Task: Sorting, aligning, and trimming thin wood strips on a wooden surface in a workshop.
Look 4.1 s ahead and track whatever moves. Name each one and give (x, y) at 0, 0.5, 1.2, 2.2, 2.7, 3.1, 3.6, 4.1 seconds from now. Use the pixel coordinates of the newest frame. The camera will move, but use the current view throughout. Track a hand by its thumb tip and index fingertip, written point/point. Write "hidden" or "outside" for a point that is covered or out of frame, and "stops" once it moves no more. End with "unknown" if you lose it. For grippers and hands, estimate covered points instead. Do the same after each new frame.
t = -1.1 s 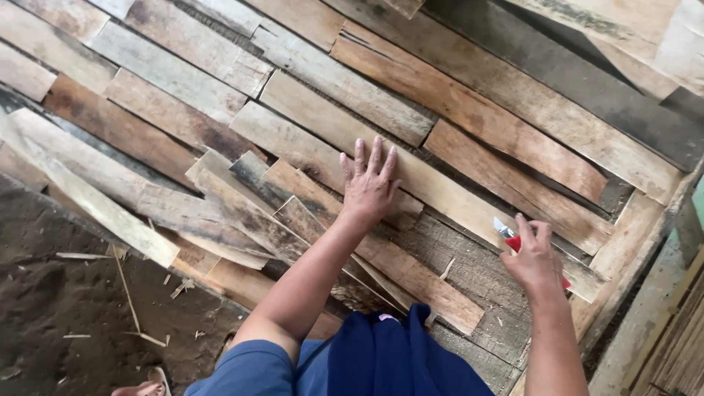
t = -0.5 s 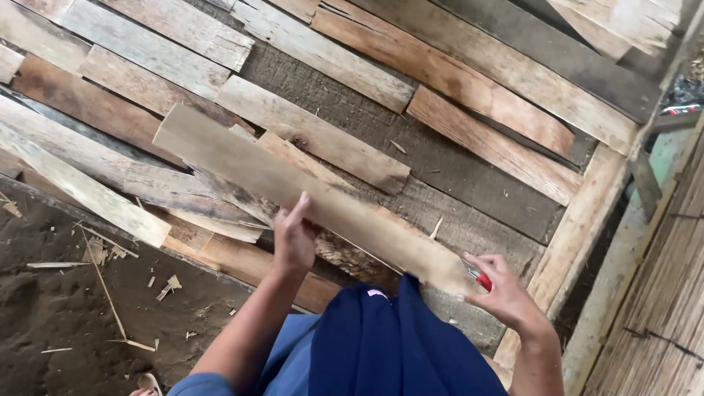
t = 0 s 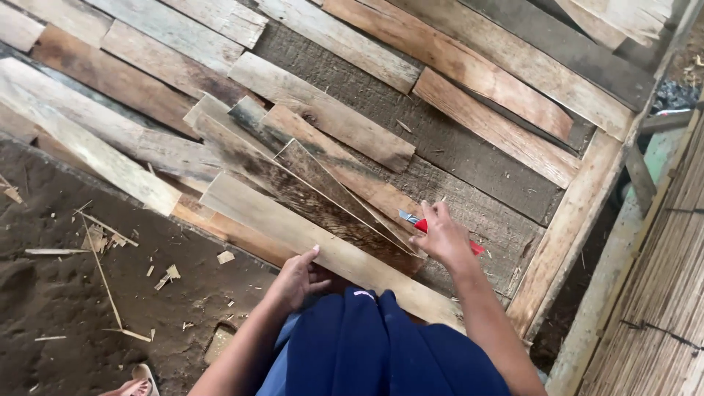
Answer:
red utility knife: (425, 227) (450, 199) (424, 137) (474, 148) (442, 108) (443, 109) (466, 84) (467, 82)
long pale wood strip: (336, 256) (312, 250) (312, 250) (312, 250) hidden hidden hidden hidden
tan wood strip with dark streak: (357, 179) (395, 149) (364, 84) (364, 87) (367, 93) stops
left hand: (318, 247)/(325, 256) (302, 199)/(306, 215) (271, 53)/(261, 37) (272, 45)/(262, 24) (368, 71)/(369, 36) (366, 74)/(367, 41) (398, 39)/(399, 9) (415, 41)/(419, 18)
right hand: (414, 241)/(420, 209) (441, 212)/(451, 179) (420, 148)/(425, 114) (459, 150)/(474, 132) (433, 114)/(438, 93) (434, 115)/(437, 95) (463, 87)/(469, 59) (461, 89)/(471, 56)

